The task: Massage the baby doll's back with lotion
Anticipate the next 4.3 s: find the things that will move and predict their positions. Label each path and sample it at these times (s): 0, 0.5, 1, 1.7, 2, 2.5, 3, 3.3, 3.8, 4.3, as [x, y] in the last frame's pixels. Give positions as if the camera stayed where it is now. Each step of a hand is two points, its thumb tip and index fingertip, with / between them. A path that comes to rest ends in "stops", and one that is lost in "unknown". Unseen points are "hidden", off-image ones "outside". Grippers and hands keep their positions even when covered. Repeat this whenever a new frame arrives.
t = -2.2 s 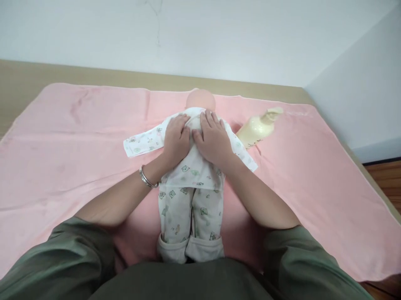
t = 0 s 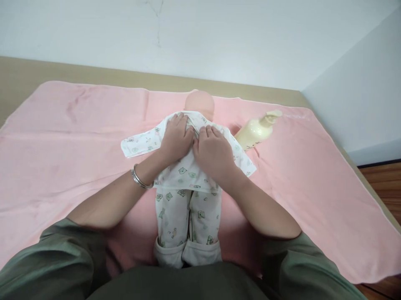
left hand: [190, 126]/[187, 115] [192, 128]/[191, 119] [195, 133]/[195, 123] [192, 127]/[189, 117] [193, 129]/[190, 118] [192, 124]/[191, 115] [191, 125]/[190, 118] [198, 136]/[195, 122] [198, 137]/[194, 122] [193, 128]/[190, 117]
right hand: [196, 137]/[200, 128] [198, 134]/[204, 125] [201, 128]/[208, 116] [199, 128]/[207, 116] [199, 129]/[207, 116] [193, 135]/[202, 120] [196, 136]/[202, 122] [204, 124]/[206, 118] [205, 129]/[199, 130] [202, 130]/[200, 129]

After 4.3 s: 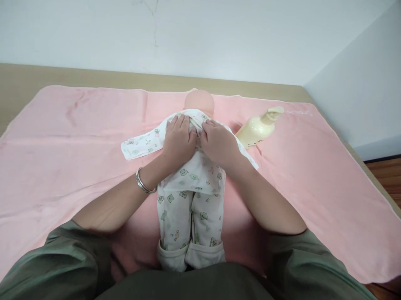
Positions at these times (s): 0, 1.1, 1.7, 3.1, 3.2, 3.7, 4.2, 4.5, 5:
left hand: [193, 128]/[189, 116] [193, 125]/[193, 117] [192, 124]/[191, 125] [192, 126]/[189, 117] [192, 126]/[189, 117] [192, 126]/[189, 116] [192, 126]/[190, 117] [192, 127]/[192, 117] [193, 127]/[194, 118]
right hand: [203, 130]/[200, 129] [200, 132]/[198, 127] [199, 129]/[198, 124] [200, 130]/[203, 114] [200, 130]/[203, 114] [200, 130]/[203, 114] [200, 130]/[203, 114] [200, 129]/[203, 113] [198, 134]/[205, 121]

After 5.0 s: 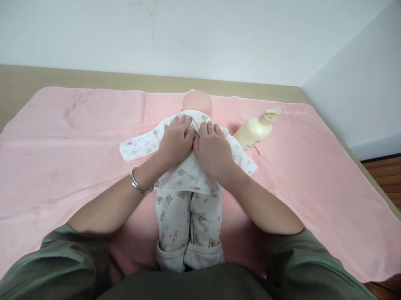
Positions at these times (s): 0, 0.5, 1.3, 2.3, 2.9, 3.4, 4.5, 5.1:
left hand: [191, 128]/[191, 118] [194, 134]/[193, 123] [190, 132]/[190, 120] [193, 130]/[188, 117] [195, 135]/[190, 121] [192, 130]/[192, 121] [193, 130]/[192, 121] [198, 137]/[194, 122]
right hand: [196, 135]/[202, 122] [201, 127]/[202, 120] [201, 130]/[202, 127] [200, 134]/[200, 129] [202, 129]/[202, 119] [199, 137]/[201, 122] [200, 135]/[200, 122] [203, 126]/[200, 127]

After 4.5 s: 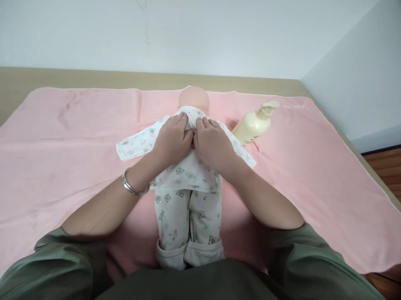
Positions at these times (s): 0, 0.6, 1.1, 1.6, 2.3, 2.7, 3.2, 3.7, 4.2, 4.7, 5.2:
left hand: [190, 127]/[189, 118] [195, 134]/[190, 119] [186, 124]/[185, 118] [188, 126]/[185, 115] [189, 127]/[185, 115] [189, 127]/[184, 115] [189, 128]/[184, 115] [189, 127]/[185, 115] [188, 127]/[184, 115] [188, 127]/[184, 115] [183, 125]/[185, 115]
right hand: [197, 132]/[197, 119] [200, 123]/[197, 124] [195, 137]/[190, 124] [194, 133]/[194, 118] [197, 126]/[196, 113] [198, 126]/[197, 112] [197, 126]/[197, 113] [198, 125]/[197, 112] [197, 126]/[197, 112] [198, 126]/[197, 113] [192, 136]/[198, 119]

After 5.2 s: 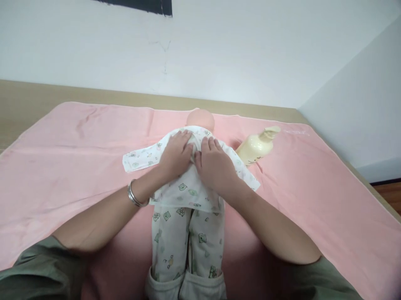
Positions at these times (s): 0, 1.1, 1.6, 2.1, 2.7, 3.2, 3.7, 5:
left hand: [190, 142]/[191, 133] [189, 147]/[186, 140] [189, 147]/[187, 135] [186, 148]/[189, 135] stops
right hand: [197, 153]/[203, 137] [195, 145]/[198, 129] [195, 146]/[200, 134] [193, 150]/[199, 135] [194, 154]/[197, 135] [194, 154]/[195, 135] [195, 147]/[195, 132] [194, 151]/[200, 135]

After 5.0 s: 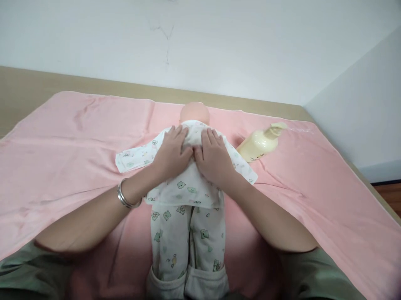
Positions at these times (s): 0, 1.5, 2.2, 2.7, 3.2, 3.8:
left hand: [189, 145]/[187, 130] [183, 145]/[186, 129] [182, 146]/[186, 131] [183, 146]/[187, 130] [184, 145]/[189, 131] [199, 134]/[200, 120]
right hand: [195, 146]/[202, 130] [192, 146]/[194, 128] [192, 148]/[191, 127] [197, 143]/[193, 123] [203, 140]/[194, 119] outside

